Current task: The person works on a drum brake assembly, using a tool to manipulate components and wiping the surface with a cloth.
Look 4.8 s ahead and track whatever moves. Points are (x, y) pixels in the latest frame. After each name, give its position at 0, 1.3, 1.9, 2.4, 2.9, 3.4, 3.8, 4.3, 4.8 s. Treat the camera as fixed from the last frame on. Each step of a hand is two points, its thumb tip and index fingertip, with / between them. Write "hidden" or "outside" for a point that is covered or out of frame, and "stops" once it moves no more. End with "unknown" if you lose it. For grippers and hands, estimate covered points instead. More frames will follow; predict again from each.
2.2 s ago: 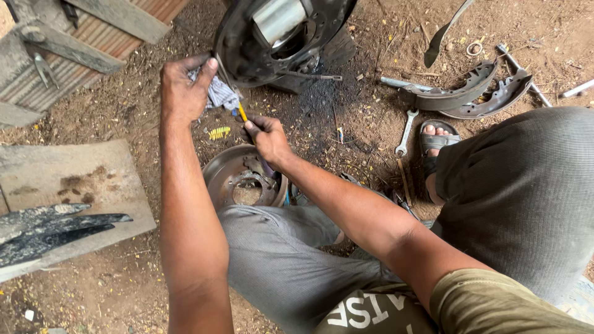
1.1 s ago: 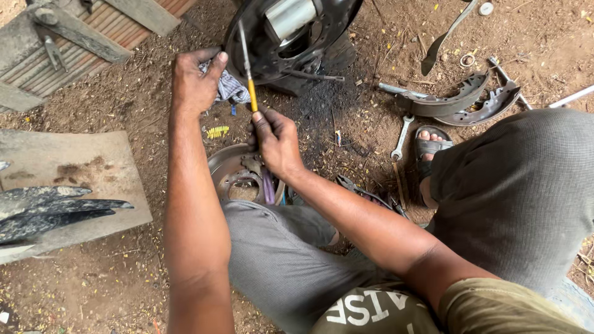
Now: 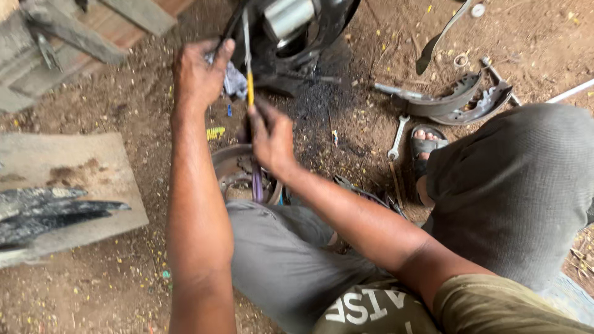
screwdriver with purple handle and yellow shaft: (251, 106) (250, 115) (255, 102) (271, 111) outside outside outside outside outside
blue-white striped cloth: (232, 80) (232, 80) (235, 79) (243, 75) (242, 72) (241, 71) (240, 72) (241, 68) (239, 67)
right hand: (251, 109)/(246, 105) (246, 112)/(244, 101) (252, 101)/(249, 91) (258, 88)/(259, 59) outside outside outside outside outside

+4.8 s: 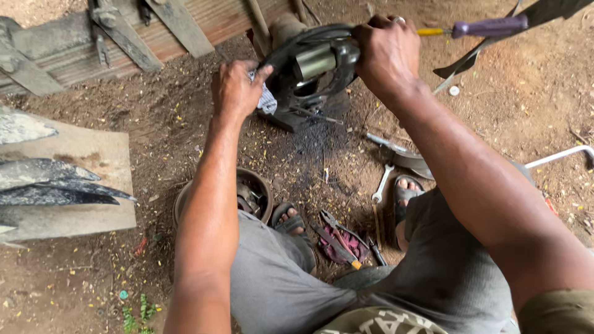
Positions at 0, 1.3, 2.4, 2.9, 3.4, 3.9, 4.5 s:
screwdriver with purple handle and yellow shaft: (418, 32) (416, 26) (443, 7) (416, 24) (399, 39) (488, 81) (487, 124)
blue-white striped cloth: (265, 96) (267, 100) (267, 101) (268, 104) (271, 103) (259, 117) (268, 121)
left hand: (269, 72)/(257, 69) (275, 73)/(260, 69) (272, 76)/(259, 72) (275, 78)/(260, 71) (275, 76)/(264, 70) (268, 99)/(258, 88) (277, 112)/(270, 115)
right hand: (356, 43)/(352, 37) (354, 45)/(359, 47) (367, 34)/(378, 36) (341, 49)/(354, 49) (351, 47)/(351, 51) (411, 119)/(411, 109) (454, 136)/(440, 131)

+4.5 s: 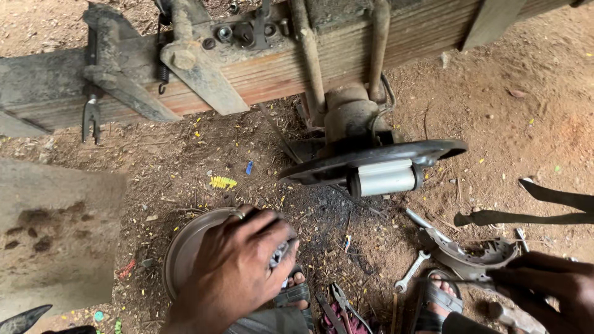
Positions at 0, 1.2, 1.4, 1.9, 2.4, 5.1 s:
screwdriver with purple handle and yellow shaft: (557, 297) (523, 314) (456, 293) (311, 281) (290, 263) (358, 305)
blue-white striped cloth: (279, 257) (280, 203) (281, 200) (285, 190) (288, 191) (279, 202)
left hand: (294, 250)/(284, 241) (285, 183)/(271, 145) (289, 177)/(274, 148) (296, 168)/(284, 148) (301, 164)/(284, 155) (293, 174)/(279, 167)
right hand: (506, 288)/(489, 274) (430, 198)/(408, 182) (396, 202)/(381, 193) (315, 214)/(306, 206) (304, 204)/(297, 199) (336, 304)/(339, 300)

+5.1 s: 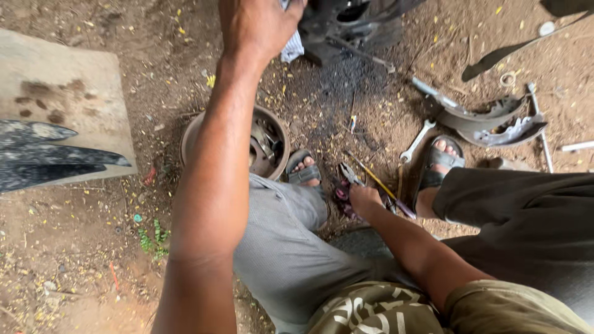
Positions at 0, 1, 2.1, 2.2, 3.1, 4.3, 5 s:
blue-white striped cloth: (291, 43) (295, 86) (295, 10) (297, 10) (305, 9) (289, 7) (288, 6)
flat metal blade with yellow tip: hidden (365, 66) outside outside outside outside outside
left hand: (305, 0)/outside (320, 69)/(315, 53) outside outside outside outside outside
right hand: (353, 196)/(356, 193) (378, 42)/(376, 47) outside outside outside outside outside

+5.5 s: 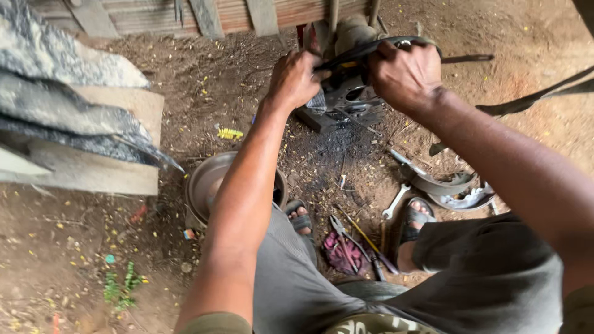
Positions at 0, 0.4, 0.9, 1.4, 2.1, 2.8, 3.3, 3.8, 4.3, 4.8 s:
flat metal blade with yellow tip: (416, 62) (407, 66) (417, 62) (427, 62) (412, 56) (411, 67) (408, 68) (408, 71) (496, 121) (468, 156)
left hand: (321, 73)/(319, 67) (321, 73)/(317, 58) (317, 77)/(315, 66) (323, 75)/(316, 67) (319, 77)/(318, 70) (311, 79)/(317, 63) (310, 81)/(316, 61) (311, 83)/(315, 65) (334, 83)/(323, 72) (329, 75)/(308, 72)
right hand: (374, 74)/(384, 74) (387, 68)/(383, 71) (386, 69)/(392, 76) (385, 65)/(399, 71) (369, 69)/(377, 63) (380, 69)/(379, 66) (384, 69)/(380, 66) (378, 77)/(382, 86) (435, 116)/(441, 114) (430, 158)/(427, 146)

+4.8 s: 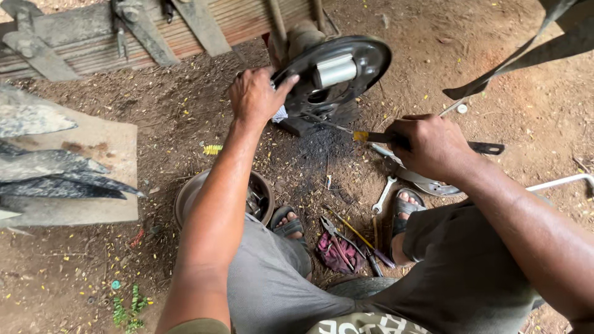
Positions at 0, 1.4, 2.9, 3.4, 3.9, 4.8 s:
blue-white striped cloth: (278, 109) (274, 108) (230, 132) (232, 140) (246, 140) (265, 126)
flat metal blade with yellow tip: (428, 142) (443, 136) (433, 108) (420, 160) (325, 196) (302, 146)
left hand: (291, 80)/(273, 80) (276, 87)/(270, 56) (220, 111)/(224, 100) (223, 118)/(229, 111) (237, 113)/(240, 104) (270, 99)/(264, 93)
right hand: (391, 148)/(389, 137) (417, 150)/(400, 122) (426, 109)/(425, 100) (398, 159)/(396, 161) (322, 183)/(319, 184) (297, 133)/(293, 136)

